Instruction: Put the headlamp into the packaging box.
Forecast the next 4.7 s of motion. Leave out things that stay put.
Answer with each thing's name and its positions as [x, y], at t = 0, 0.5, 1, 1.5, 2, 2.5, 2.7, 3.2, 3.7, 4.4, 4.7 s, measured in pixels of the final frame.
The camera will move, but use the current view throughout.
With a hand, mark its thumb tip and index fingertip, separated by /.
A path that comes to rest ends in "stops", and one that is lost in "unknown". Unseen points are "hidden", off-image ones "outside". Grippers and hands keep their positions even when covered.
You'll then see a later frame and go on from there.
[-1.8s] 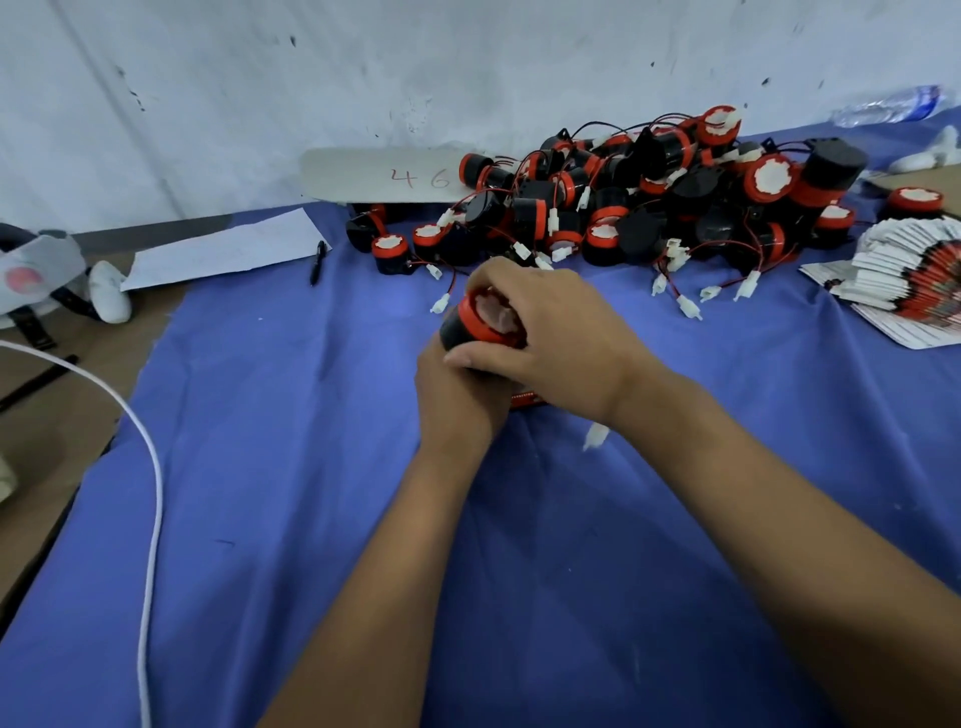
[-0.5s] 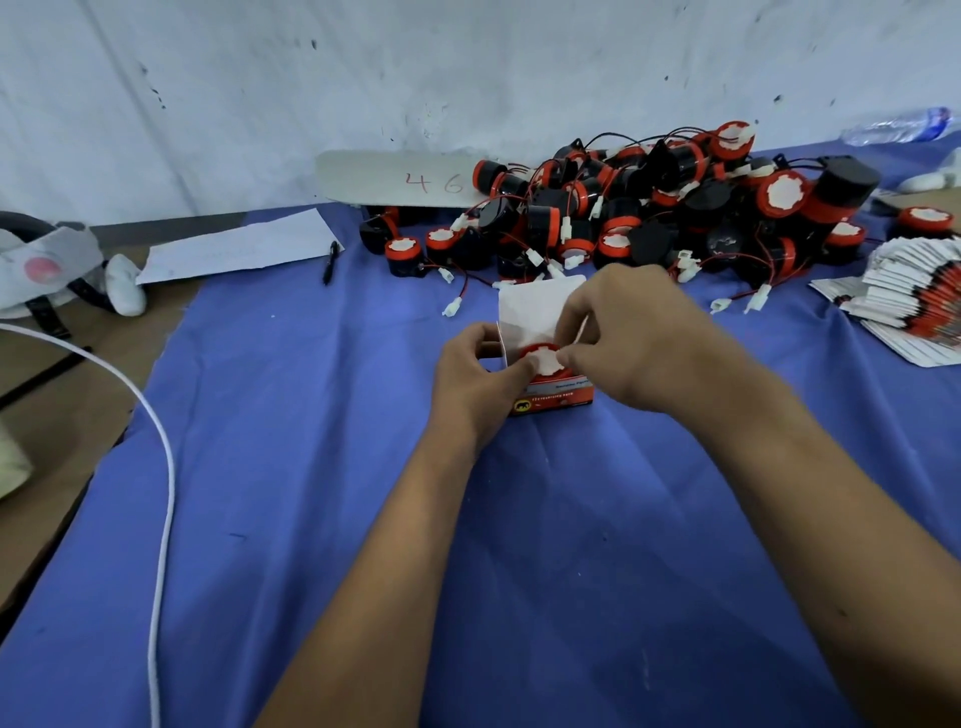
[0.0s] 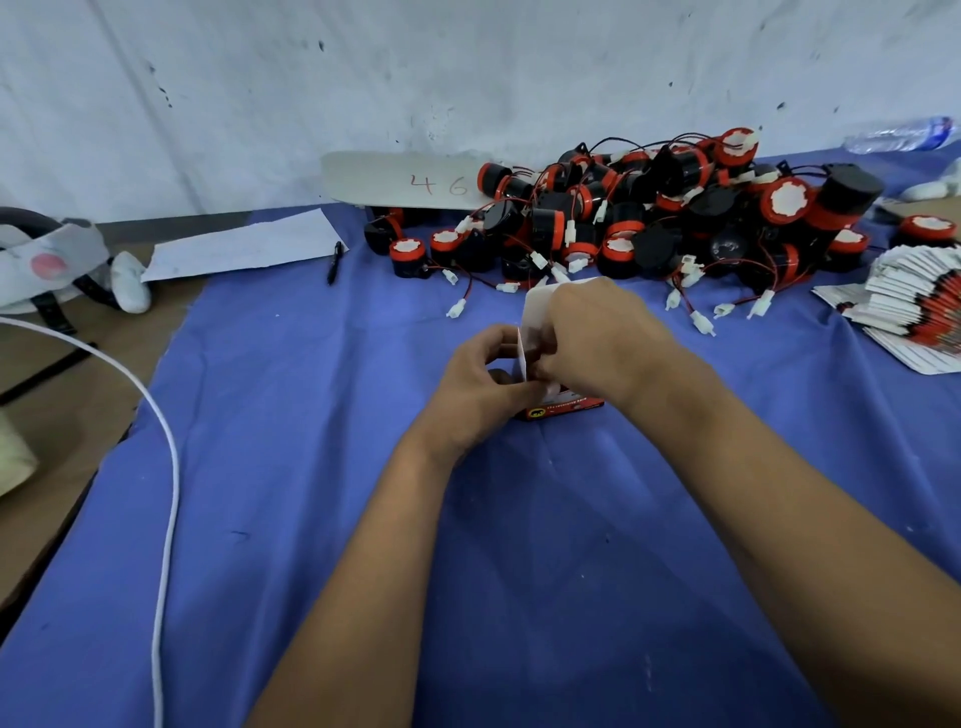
red packaging box: [559, 393] [555, 394] [574, 383] [560, 392] [558, 397] [570, 399] [575, 396] [579, 393] [575, 394] [564, 387] [567, 391]
left hand: [547, 389]/[545, 351] [541, 373]/[547, 360] [549, 361]/[546, 344] [551, 354]/[545, 344] [549, 360]/[547, 355] [553, 374]/[552, 367] [554, 366]/[550, 360] [559, 361]/[555, 361] [558, 364]/[556, 360] [570, 403]/[562, 366] [553, 375]/[555, 350]
right hand: [534, 364]/[535, 350] [555, 354]/[558, 349] [597, 312]/[593, 312] [572, 335]/[565, 336] [563, 331]/[552, 330] [549, 347]/[556, 363] [562, 346]/[554, 366] [554, 343]/[538, 361] [559, 345]/[538, 361] [556, 370]/[549, 374] [557, 356]/[539, 347]

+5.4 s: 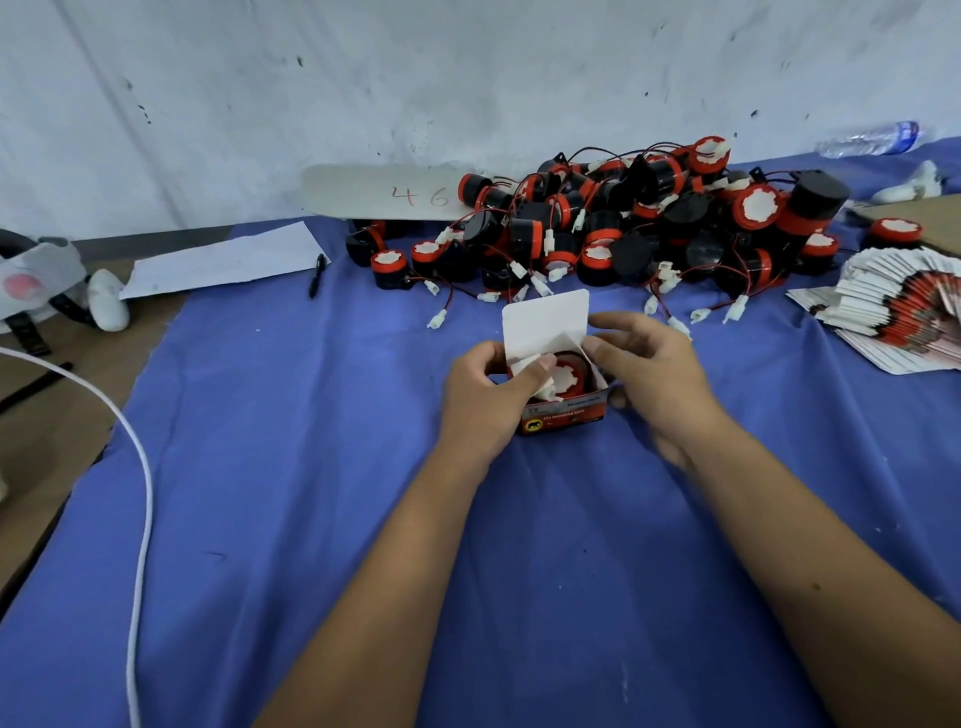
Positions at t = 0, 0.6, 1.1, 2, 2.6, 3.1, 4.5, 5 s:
red and black headlamp: [565, 377] [548, 395] [547, 383] [565, 371] [570, 377] hidden hidden hidden
left hand: [545, 354]/[535, 353] [533, 351]/[531, 361] [517, 344]/[525, 371] [544, 381]/[539, 355] [563, 366]/[543, 349] [553, 375]/[546, 353] [561, 390]/[556, 356] [571, 409]/[558, 359]
right hand: [584, 341]/[587, 323] [549, 355]/[577, 308] [551, 370]/[553, 371] [590, 321]/[575, 334] [576, 335]/[565, 350] [550, 348]/[541, 366] [554, 360]/[545, 363] [572, 369]/[558, 379]

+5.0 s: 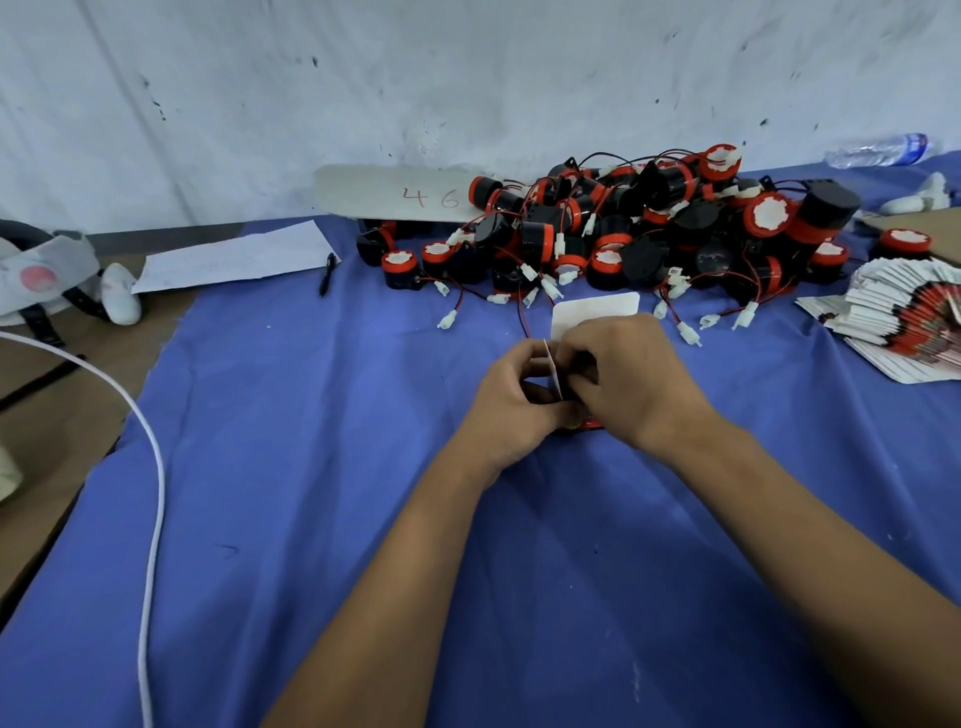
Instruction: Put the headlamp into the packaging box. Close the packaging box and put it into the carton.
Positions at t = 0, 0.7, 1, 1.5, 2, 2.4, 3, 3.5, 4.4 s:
left hand: [582, 411]/[569, 361] [574, 412]/[566, 363] [581, 408]/[565, 359] [547, 353]/[565, 360] [567, 348]/[578, 371] [582, 356]/[575, 374] [566, 367]/[570, 367] [542, 388]/[559, 374] [552, 411]/[555, 391]
right hand: [584, 372]/[570, 382] [573, 373]/[564, 377] [568, 381]/[561, 381] [580, 370]/[561, 371] [597, 396]/[592, 366] [628, 384]/[602, 357] [603, 371]/[599, 353] [593, 397]/[574, 373] [563, 424]/[564, 392]

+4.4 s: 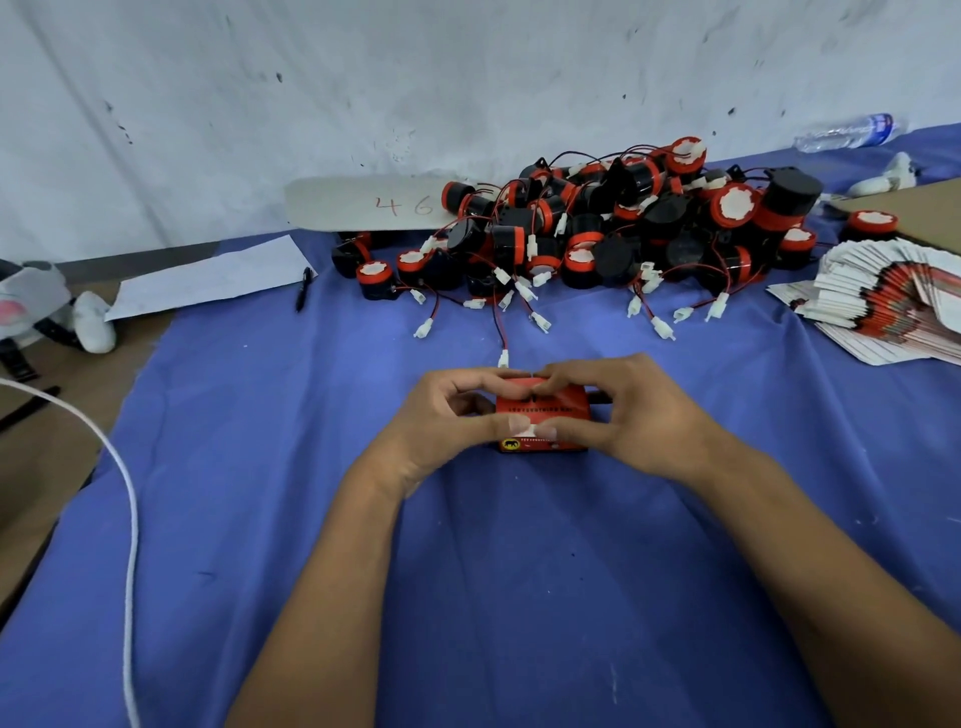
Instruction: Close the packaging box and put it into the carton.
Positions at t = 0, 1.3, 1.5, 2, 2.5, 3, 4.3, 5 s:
red packaging box: [542, 414] [544, 415] [542, 414] [539, 413] [536, 414] [539, 395] [536, 377] [540, 387]
left hand: [525, 416]/[529, 395] [539, 445]/[530, 377] [536, 445]/[530, 376] [532, 418]/[526, 373] [523, 405]/[517, 398] [509, 378]/[514, 371] [522, 392]/[488, 328] [558, 410]/[525, 323]
right hand: [535, 429]/[536, 396] [546, 375]/[534, 378] [542, 390]/[533, 376] [535, 395]/[524, 376] [541, 407]/[534, 401] [550, 387]/[543, 382] [537, 365]/[533, 329] [550, 346]/[540, 322]

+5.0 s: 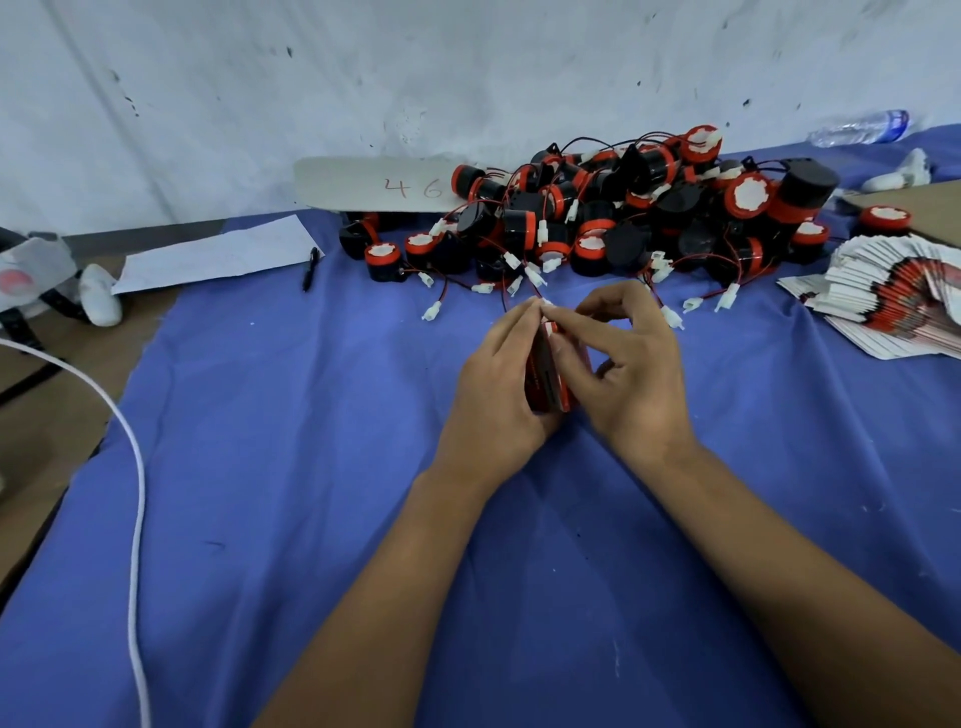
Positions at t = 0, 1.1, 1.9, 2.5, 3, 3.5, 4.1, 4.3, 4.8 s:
red packaging box: [550, 369] [574, 370] [572, 373] [550, 365] [551, 381] [544, 377] [561, 375] [563, 370] [553, 365]
left hand: [566, 393]/[536, 305] [575, 411]/[554, 298] [564, 408]/[571, 305] [534, 369]/[542, 342] [547, 371]/[552, 353] [526, 348]/[532, 333] [536, 342]/[550, 334] [567, 368]/[551, 329] [522, 333]/[510, 318]
right hand: [561, 328]/[552, 304] [579, 333]/[569, 308] [571, 347]/[560, 314] [566, 355]/[562, 341] [561, 356]/[564, 343] [559, 358]/[564, 338] [575, 339]/[585, 351] [577, 337]/[581, 342] [544, 378]/[568, 331]

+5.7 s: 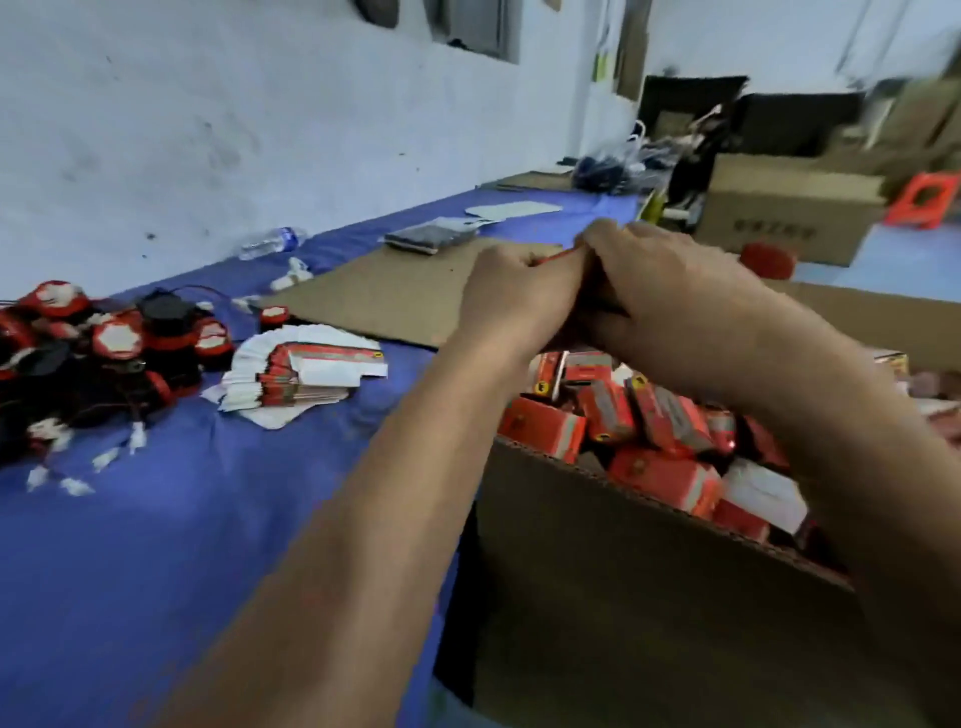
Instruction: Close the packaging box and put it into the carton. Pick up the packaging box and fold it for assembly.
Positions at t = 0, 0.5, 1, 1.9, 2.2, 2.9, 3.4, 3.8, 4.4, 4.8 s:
red packaging box: [580, 278] [700, 348] hidden hidden hidden hidden hidden hidden hidden hidden
red packaging box: [336, 363] [336, 363] [336, 363] [201, 382] outside outside outside outside outside outside
left hand: [595, 256]/[583, 289] [647, 303]/[642, 340] [408, 343]/[423, 356] [131, 402]/[185, 422] outside outside outside outside outside outside
right hand: [568, 309]/[596, 274] [689, 313]/[704, 300] [412, 319]/[412, 327] [214, 420]/[205, 426] outside outside outside outside outside outside

